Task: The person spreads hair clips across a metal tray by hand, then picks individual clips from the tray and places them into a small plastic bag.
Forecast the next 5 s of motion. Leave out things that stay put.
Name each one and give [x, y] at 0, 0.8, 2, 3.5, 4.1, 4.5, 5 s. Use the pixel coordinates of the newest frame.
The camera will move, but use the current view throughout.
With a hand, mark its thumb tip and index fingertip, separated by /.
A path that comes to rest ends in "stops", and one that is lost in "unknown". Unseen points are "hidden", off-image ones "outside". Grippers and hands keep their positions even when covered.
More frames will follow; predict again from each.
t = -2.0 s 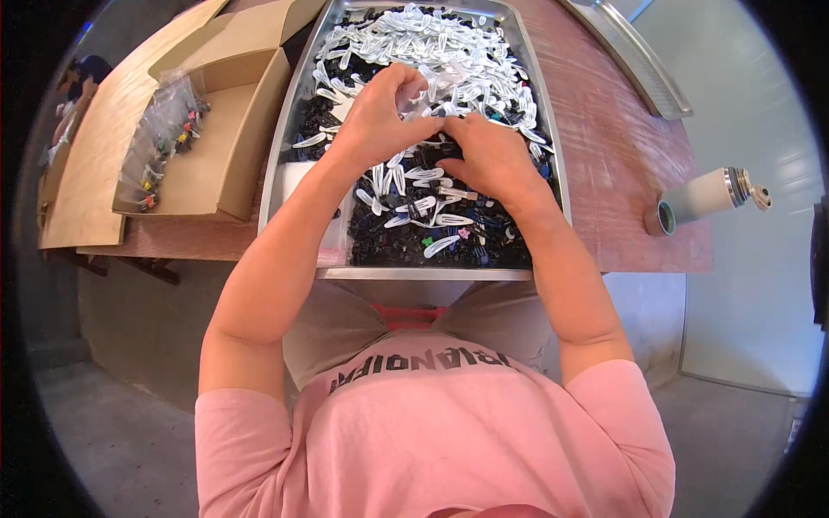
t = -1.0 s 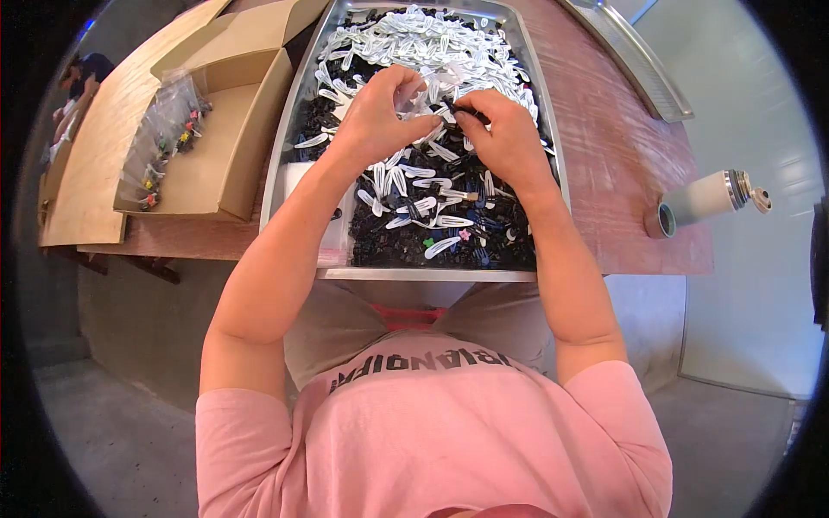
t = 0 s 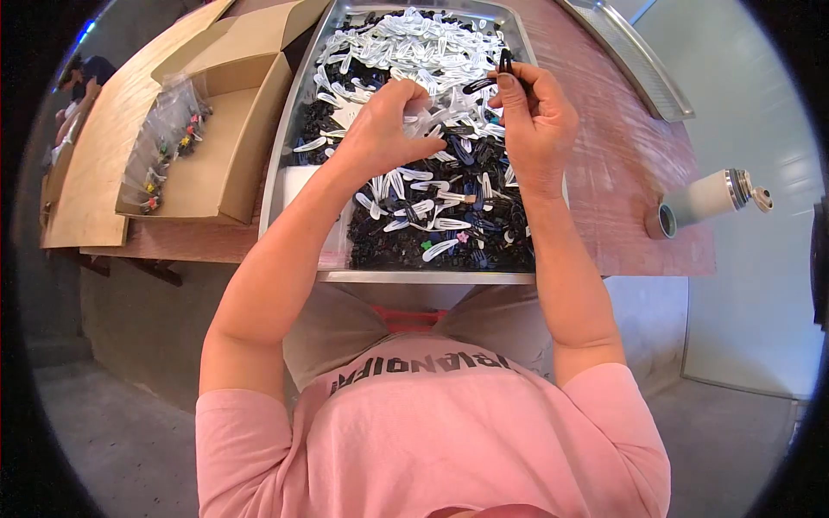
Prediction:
small clear plastic bag: [425, 117] [424, 103] [427, 88] stops
black snap hair clip: [505, 63] [464, 84] hidden hidden hidden hidden hidden
left hand: [436, 144]/[419, 100] [436, 133]/[412, 89] [445, 119]/[428, 85] [442, 120]/[427, 96] stops
right hand: [498, 78]/[501, 72] [484, 83]/[475, 78] [475, 97]/[470, 86] [446, 156]/[454, 133] [449, 171]/[450, 128] [448, 170]/[440, 140] [445, 173]/[440, 150]

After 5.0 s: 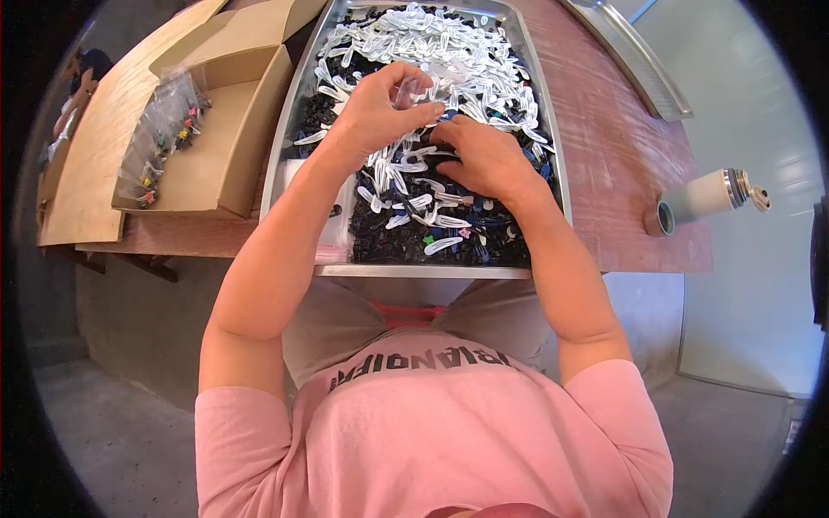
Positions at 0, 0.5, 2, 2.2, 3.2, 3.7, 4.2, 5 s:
small clear plastic bag: [431, 87] [430, 87] [435, 104] [435, 104] [436, 105] [437, 104] [416, 69] [408, 54]
dark hair clip: hidden [452, 124] [454, 92] [449, 96] hidden hidden hidden hidden
left hand: [440, 112]/[426, 88] [441, 111]/[425, 90] [446, 136]/[428, 90] [445, 136]/[428, 91] [442, 136]/[428, 93] [443, 135]/[427, 93] [433, 90]/[404, 73] [431, 88]/[402, 72]
right hand: [446, 167]/[441, 144] [457, 134]/[455, 122] [463, 91]/[470, 83] [461, 92]/[467, 82] [471, 85]/[469, 73] [479, 85]/[479, 70] [449, 126]/[451, 116] [437, 160]/[424, 147]

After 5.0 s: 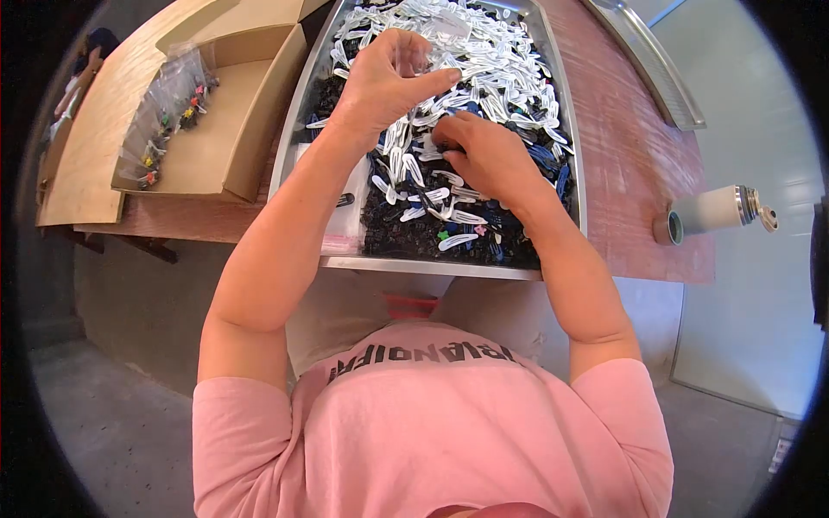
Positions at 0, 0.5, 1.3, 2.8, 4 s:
small clear plastic bag: [435, 41] [439, 64] [441, 70] [446, 69] [461, 93]
small black hair clip: [439, 146] [511, 70] [469, 105] hidden hidden
small black hair clip: hidden hidden hidden [435, 173] [494, 74]
left hand: [458, 79]/[427, 59] [451, 94]/[417, 52] [457, 105]/[431, 58] [453, 103]/[429, 59] [463, 125]/[450, 77]
right hand: [456, 153]/[443, 139] [498, 85]/[507, 71] [478, 108]/[479, 103] [447, 179]/[437, 165] [493, 86]/[501, 69]

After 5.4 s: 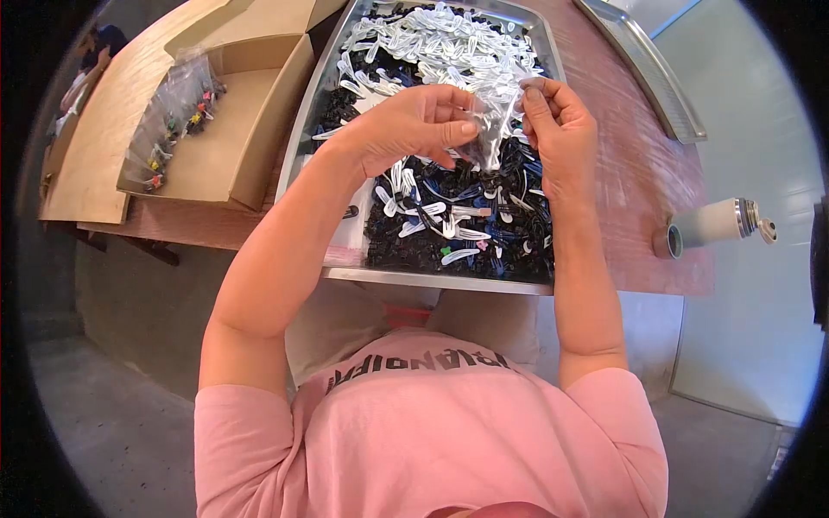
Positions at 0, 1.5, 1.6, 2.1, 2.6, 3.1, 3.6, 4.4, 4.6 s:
small clear plastic bag: [490, 119] [471, 112] [472, 112] [465, 121] [471, 122] [468, 123] [459, 127] [242, 68] [184, 114]
left hand: [480, 128]/[480, 114] [468, 100]/[472, 87] [466, 99]/[470, 92] [466, 105]/[472, 106] [470, 105]/[475, 100] [470, 114]/[470, 103] [463, 109]/[458, 107] [233, 59]/[236, 52] [173, 113]/[175, 107]
right hand: [526, 87]/[523, 82] [486, 109]/[488, 109] [488, 110]/[489, 107] [480, 116]/[482, 108] [492, 107]/[492, 103] [487, 111]/[487, 107] [485, 114]/[486, 112] [498, 103]/[495, 99] [490, 110]/[488, 103]

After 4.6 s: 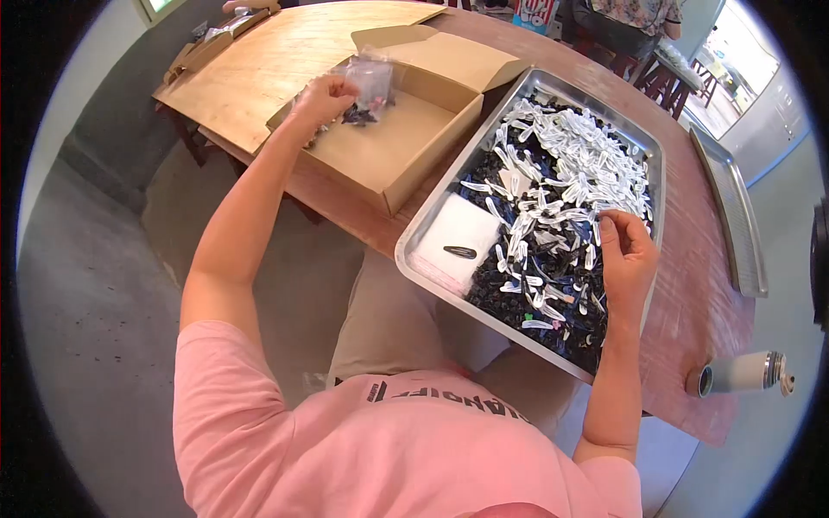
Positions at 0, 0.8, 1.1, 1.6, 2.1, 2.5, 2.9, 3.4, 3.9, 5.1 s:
left hand: [353, 97]/[356, 93] [337, 104]/[341, 100] [341, 83]/[341, 61] [443, 158]/[444, 133] unknown
right hand: [604, 220]/[604, 214] [606, 218]/[605, 218] [608, 219]/[608, 216] [631, 241]/[627, 227] outside/[642, 506] outside outside outside outside outside

